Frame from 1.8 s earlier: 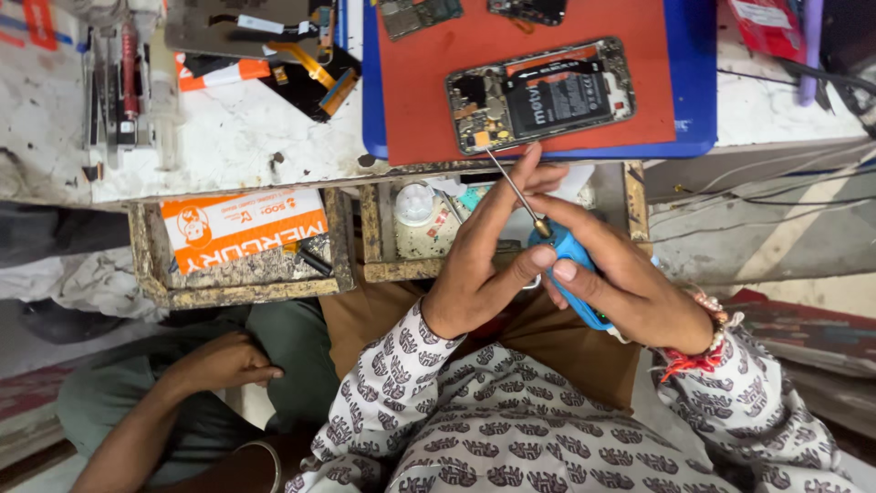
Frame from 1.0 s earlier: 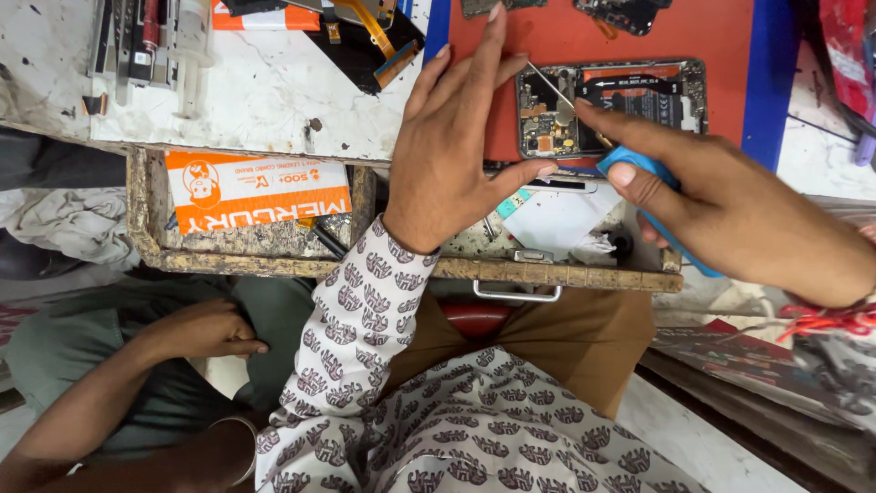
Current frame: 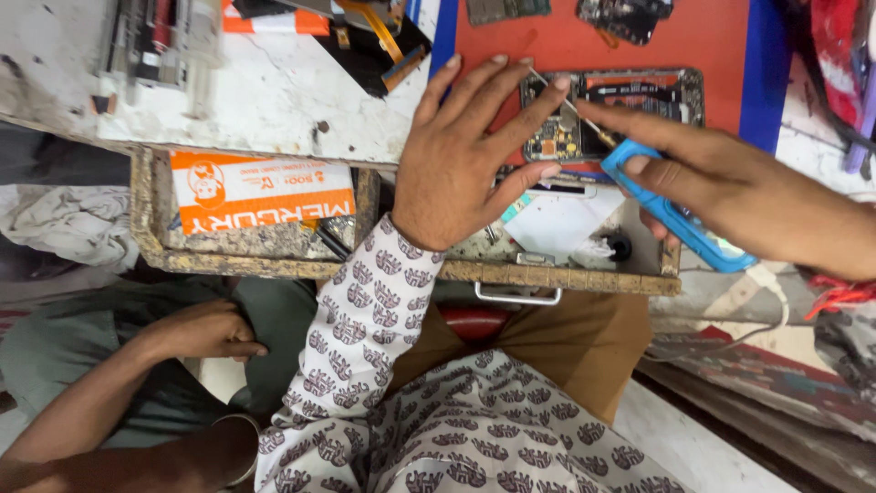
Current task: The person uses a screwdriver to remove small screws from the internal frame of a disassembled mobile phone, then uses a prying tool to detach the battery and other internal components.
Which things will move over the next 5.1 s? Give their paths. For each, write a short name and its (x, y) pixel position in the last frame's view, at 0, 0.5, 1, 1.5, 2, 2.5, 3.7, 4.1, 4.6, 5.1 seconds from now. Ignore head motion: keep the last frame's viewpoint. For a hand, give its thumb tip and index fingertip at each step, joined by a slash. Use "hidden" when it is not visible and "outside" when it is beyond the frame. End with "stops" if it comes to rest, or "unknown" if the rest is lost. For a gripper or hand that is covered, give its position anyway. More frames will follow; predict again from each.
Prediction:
blue electric screwdriver-like rotary tool: (630, 159) (592, 254) (637, 111) (621, 112) (618, 114) (615, 111) (615, 114) (614, 117) (615, 118) (607, 119)
opened phone frame with battery: (612, 115) (612, 115) (612, 115) (612, 115) (612, 115) (612, 115) (612, 115) (606, 48) stops
left hand: (554, 171)/(562, 80) (535, 258)/(539, 196) (558, 120)/(582, 26) (546, 122)/(572, 29) (547, 120)/(569, 31) (547, 119)/(566, 32) (549, 118)/(566, 40) (546, 120)/(563, 48) stops
right hand: (623, 174)/(586, 105) (578, 259)/(540, 214) (616, 111)/(576, 54) (597, 115)/(569, 65) (599, 116)/(572, 70) (599, 119)/(574, 65) (599, 124)/(573, 74) (599, 132)/(575, 78) stops

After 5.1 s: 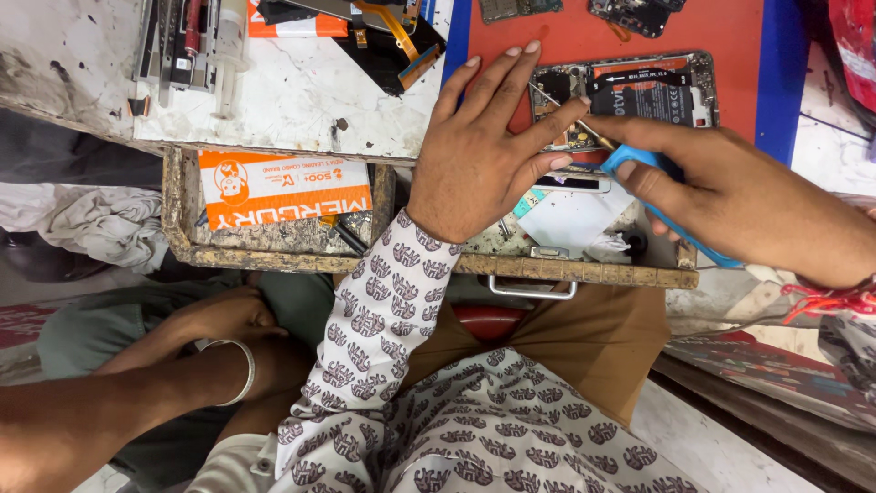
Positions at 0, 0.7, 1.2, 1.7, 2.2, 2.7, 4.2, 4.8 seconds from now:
blue electric screwdriver-like rotary tool: (628, 162) (628, 166) (628, 167) (634, 170) (631, 173) (632, 173) (640, 179) (642, 182)
right hand: (614, 175)/(596, 126) (614, 182)/(592, 129) (614, 182)/(591, 132) (619, 182)/(595, 138) (616, 188)/(593, 136) (615, 187)/(597, 138) (622, 195)/(599, 146) (631, 199)/(596, 148)

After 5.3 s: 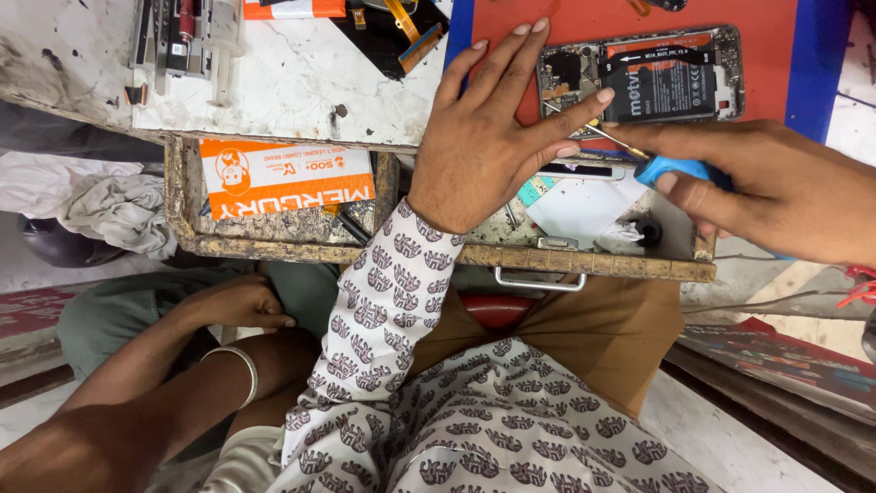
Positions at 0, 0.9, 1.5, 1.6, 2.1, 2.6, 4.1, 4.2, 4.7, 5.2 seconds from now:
blue electric screwdriver-like rotary tool: (662, 170) (662, 172) (664, 176) (665, 178) (668, 180) (669, 180) (672, 187) (672, 187) (673, 187) (666, 184)
left hand: (573, 151)/(611, 94) (575, 158)/(544, 28) (574, 155)/(542, 38) (574, 153)/(541, 39) (575, 147)/(537, 35) (575, 147)/(542, 41) (572, 158)/(545, 46) (571, 157)/(546, 48) unknown
right hand: (654, 192)/(615, 133) (660, 191)/(615, 138) (666, 190)/(615, 137) (670, 191)/(618, 138) (678, 196)/(626, 152) (672, 197)/(627, 151) (672, 209)/(626, 160) (670, 207)/(623, 158) (667, 208)/(622, 156) (665, 202)/(615, 152)

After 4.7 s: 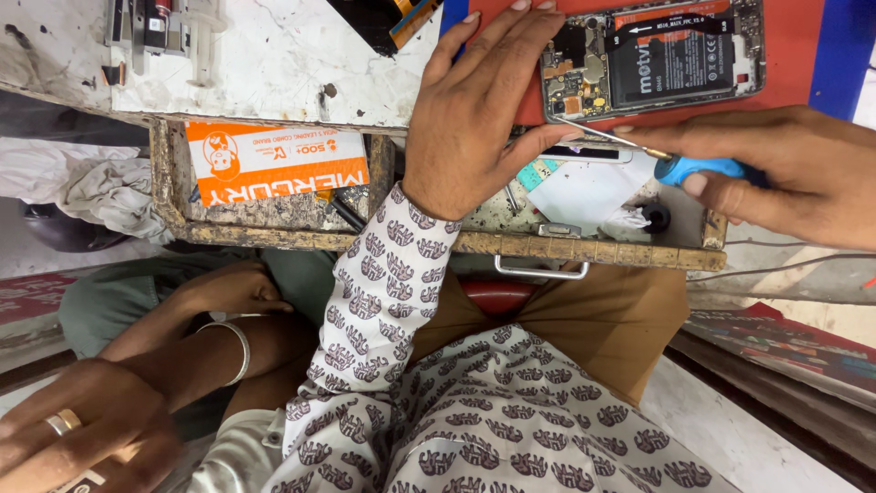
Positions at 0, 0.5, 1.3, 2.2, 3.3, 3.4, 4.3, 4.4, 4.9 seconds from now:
blue electric screwdriver-like rotary tool: (683, 170) (676, 167) (680, 168) (689, 175) (706, 226) (704, 232) (710, 229) stops
right hand: (676, 191)/(630, 136) (675, 185)/(623, 133) (686, 186)/(625, 132) (695, 198)/(636, 139) (703, 241)/(705, 172) (701, 242)/(716, 174) (715, 232)/(720, 180) stops

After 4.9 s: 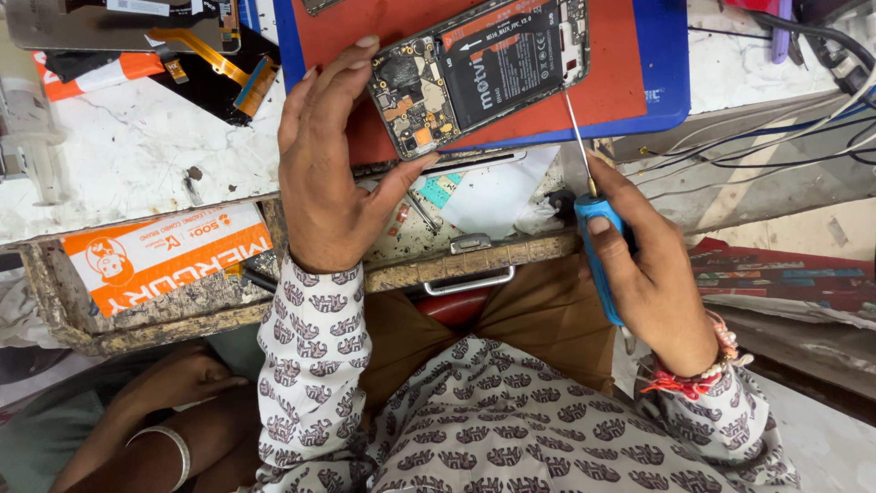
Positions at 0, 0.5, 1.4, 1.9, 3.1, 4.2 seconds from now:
blue electric screwdriver-like rotary tool: (595, 215) (595, 215) (588, 219) (583, 221) (566, 227) (555, 234)
right hand: (598, 219)/(593, 161) (593, 218)/(589, 164) (587, 223)/(582, 164) (580, 227)/(577, 168) (560, 232)/(555, 174) (551, 241)/(544, 190)

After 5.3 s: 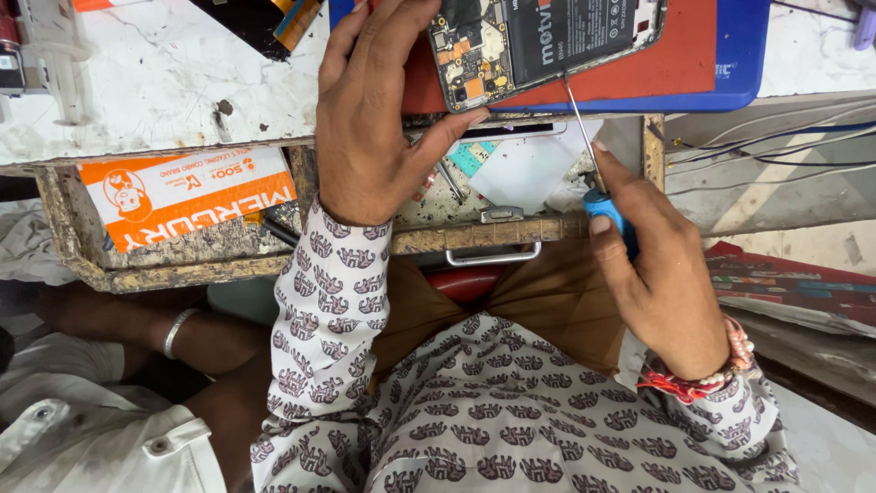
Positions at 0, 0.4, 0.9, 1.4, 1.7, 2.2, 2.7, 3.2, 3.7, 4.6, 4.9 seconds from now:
blue electric screwdriver-like rotary tool: (605, 211) (605, 211) (602, 210) (596, 208) (604, 209) (600, 272) (569, 348) (570, 364) (691, 237) (693, 109) (718, 94)
opened phone frame with battery: (547, 36) (547, 37) (548, 35) (542, 32) (542, 28) (538, 21) (538, 21) (538, 21) (538, 21) (544, 12) (548, 20)
left hand: (481, 113)/(426, 4) (481, 112)/(425, 14) (482, 111)/(423, 10) (483, 114)/(422, 2) (478, 113)/(419, 6) (523, 181)/(493, 123) (504, 262)/(524, 270) outside/(13, 357) (521, 210)/(482, 163) (463, 103)/outside (462, 99)/outside
right hand: (598, 218)/(597, 160) (597, 218)/(597, 163) (594, 216)/(594, 170) (588, 217)/(586, 156) (598, 215)/(598, 148) (598, 288)/(597, 198) (602, 365)/(535, 297) (564, 384)/(550, 330) (685, 259)/(690, 170) (682, 150)/(642, 86) (710, 129)/(656, 87)

